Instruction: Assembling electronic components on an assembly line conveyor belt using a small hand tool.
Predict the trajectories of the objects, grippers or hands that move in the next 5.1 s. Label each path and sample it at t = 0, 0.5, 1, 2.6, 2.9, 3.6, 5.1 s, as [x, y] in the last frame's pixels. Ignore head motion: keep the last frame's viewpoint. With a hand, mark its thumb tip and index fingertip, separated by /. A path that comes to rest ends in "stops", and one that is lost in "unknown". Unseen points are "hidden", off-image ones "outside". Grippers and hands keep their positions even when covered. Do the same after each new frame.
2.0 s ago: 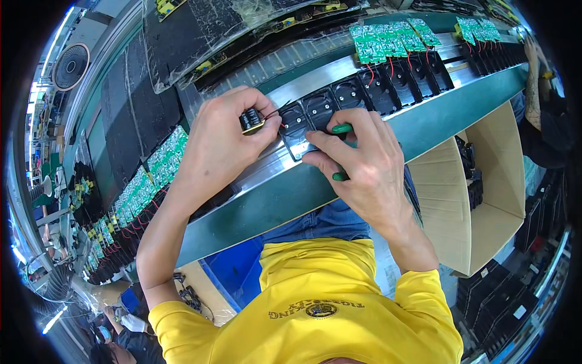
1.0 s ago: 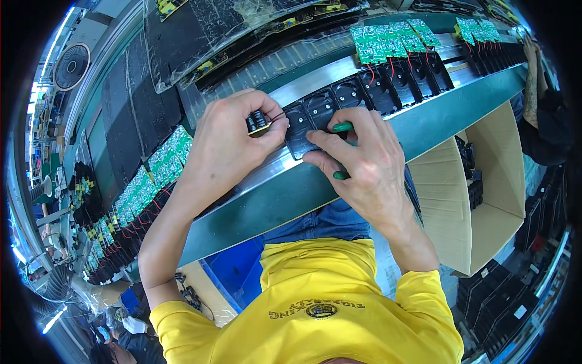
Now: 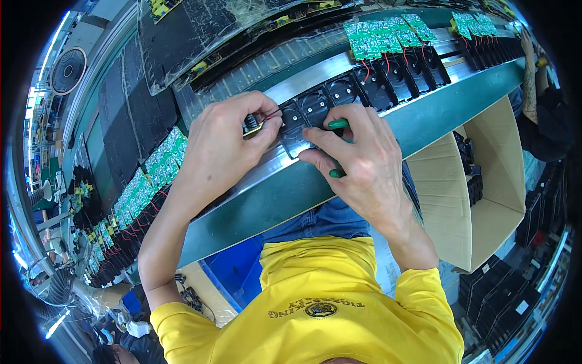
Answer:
green-handled pliers: [337, 147] [334, 146] [333, 147] hidden hidden [336, 89] [350, 144]
left hand: [270, 125]/[266, 121] [265, 126]/[262, 121] [265, 125]/[261, 121] [264, 126]/[260, 124] [265, 125]/[260, 123] [258, 129]/[270, 124] [279, 120]/[274, 123]

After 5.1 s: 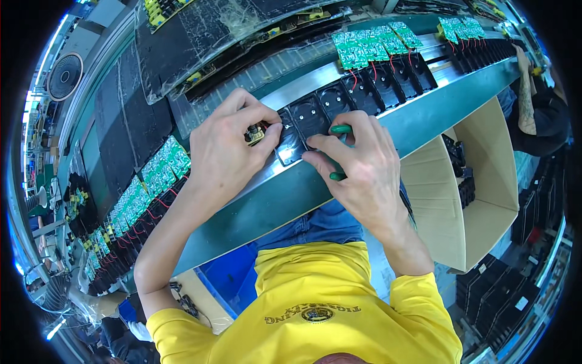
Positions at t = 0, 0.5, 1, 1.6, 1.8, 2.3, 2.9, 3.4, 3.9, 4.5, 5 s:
green-handled pliers: [339, 151] [340, 150] [342, 150] [323, 105] [303, 86] [322, 121] [335, 147] [445, 87] [428, 86] [434, 67] [396, 93]
small circuit board with wires: [255, 134] [259, 131] [262, 129] [269, 138] [270, 138] [271, 136] [233, 137] [202, 138] [185, 141] stops
small circuit board with wires: hidden hidden hidden hidden hidden hidden hidden hidden hidden outside [279, 113]
black plastic housing: [288, 138] [288, 138] [288, 138] [288, 138] [288, 138] [288, 138] [290, 136] [234, 178] stops
row of black housings with green circuit boards: [383, 65] [383, 65] [383, 65] [383, 65] [383, 65] [383, 65] [383, 65] [387, 63] [377, 72] [357, 74] [357, 74]
left hand: [271, 129]/[266, 132] [271, 127]/[266, 129] [271, 127]/[266, 129] [274, 132]/[272, 131] [274, 134]/[274, 131] [275, 133]/[273, 130] [272, 102]/[278, 78] [223, 162]/[231, 146] outside [277, 4]/outside [299, 127]/[298, 6]

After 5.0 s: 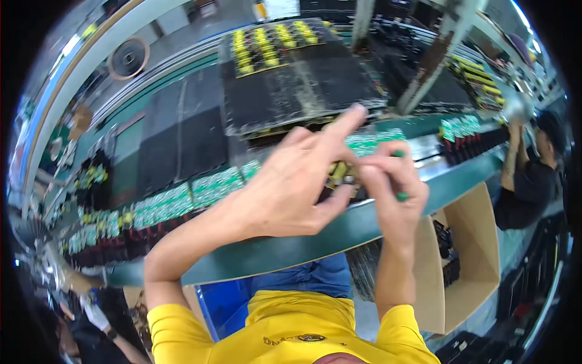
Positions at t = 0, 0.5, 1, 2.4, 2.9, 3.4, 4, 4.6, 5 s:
green-handled pliers: [399, 175] [389, 190] [345, 214] [346, 215] [346, 215] [346, 214] [352, 169] [320, 183] [374, 175]
small circuit board with wires: [340, 174] [307, 185] [285, 179] [285, 181] [288, 183] [288, 183] [284, 194] [289, 198] [296, 197]
left hand: [345, 185]/[367, 123] [340, 188]/[334, 185] [300, 185]/[293, 184] [296, 185]/[291, 182] [298, 185]/[292, 182] [299, 186]/[292, 182] [291, 192]/[296, 189] [297, 193]/[299, 190] [301, 192]/[299, 189]
right hand: [355, 175]/[358, 161] [343, 194]/[346, 185] [326, 215]/[328, 204] [327, 214]/[328, 204] [327, 214]/[328, 205] [327, 214]/[328, 204] [367, 141]/[340, 135] [337, 138]/[322, 147] [351, 163]/[341, 150]

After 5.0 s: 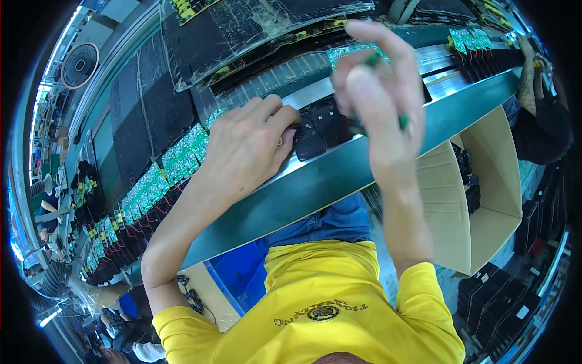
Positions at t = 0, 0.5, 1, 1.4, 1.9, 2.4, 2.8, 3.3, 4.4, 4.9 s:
green-handled pliers: [377, 96] [348, 150] [348, 150] [350, 150] [327, 88] [320, 114] [341, 152] [364, 154] [421, 116] [417, 133]
small circuit board with wires: [280, 140] [280, 129] [284, 129] [292, 135] [290, 133] [281, 120] [274, 109] [264, 96] [237, 106] [237, 106]
small circuit board with wires: hidden hidden hidden hidden hidden hidden hidden hidden [293, 17] [333, 121]
black plastic housing: [307, 136] [307, 136] [307, 136] [307, 136] [307, 136] [307, 136] [303, 138] [289, 151] [282, 159] [282, 159]
left hand: [285, 133]/[282, 130] [289, 123]/[288, 123] [291, 122]/[288, 123] [294, 126]/[292, 126] [295, 130]/[292, 129] [302, 130]/[299, 121] [291, 131]/[293, 114] [282, 120]/[285, 112] [290, 31]/outside [317, 135]/[340, 65]
right hand: [339, 82]/[319, 67] [326, 154]/[324, 140] [326, 155]/[324, 141] [318, 154]/[317, 123] [351, 39]/[302, 56] [320, 51]/[303, 71] [321, 157]/[307, 133] [334, 157]/[327, 136] [365, 119]/[371, 83] [352, 131]/[351, 109]

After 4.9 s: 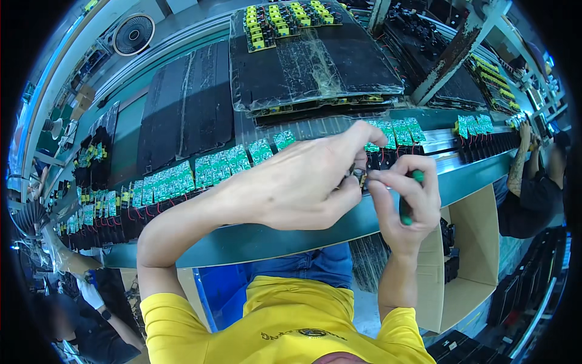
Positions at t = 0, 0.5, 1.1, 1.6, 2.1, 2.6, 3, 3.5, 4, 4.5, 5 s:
green-handled pliers: [412, 196] [415, 203] [372, 202] [370, 202] [367, 202] [365, 203] [366, 202] [408, 172] [366, 150] [414, 163] [373, 178]
small circuit board with wires: [357, 177] [340, 185] [315, 159] [317, 156] [318, 156] [318, 156] [319, 156] [317, 166] [317, 172] [321, 172] [328, 163]
left hand: [344, 184]/[372, 138] [359, 196]/[357, 192] [327, 168]/[323, 165] [325, 164]/[321, 161] [324, 163]/[320, 161] [324, 162]/[320, 160] [325, 162]/[321, 159] [323, 169]/[328, 167] [324, 169]/[329, 168] [325, 168]/[330, 165] [337, 169]/[338, 166]
right hand: [368, 187]/[372, 171] [369, 190]/[374, 177] [352, 199]/[354, 186] unknown

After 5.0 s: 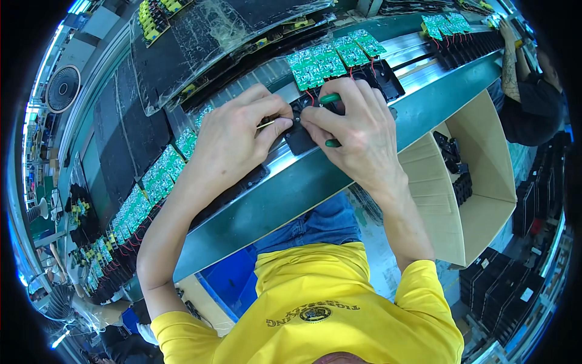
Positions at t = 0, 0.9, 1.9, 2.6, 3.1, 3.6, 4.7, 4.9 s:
green-handled pliers: [331, 118] [339, 146] hidden [349, 127] [302, 81] [325, 88] [316, 227] [334, 228]
small circuit board with wires: [267, 122] [269, 121] [273, 123] hidden hidden hidden [236, 100] [236, 100]
row of black housings with green circuit boards: [345, 73] [345, 73] [345, 73] [345, 73] [345, 73] [345, 73] [336, 81] [345, 79]
left hand: [281, 124]/[281, 120] [282, 120]/[280, 121] [281, 117]/[279, 118] [282, 123]/[278, 123] [283, 124]/[279, 124] [292, 127]/[285, 121] [323, 224]/[322, 205] [332, 219]/[334, 206]
right hand: [315, 120]/[312, 115] [315, 149]/[316, 133] unknown

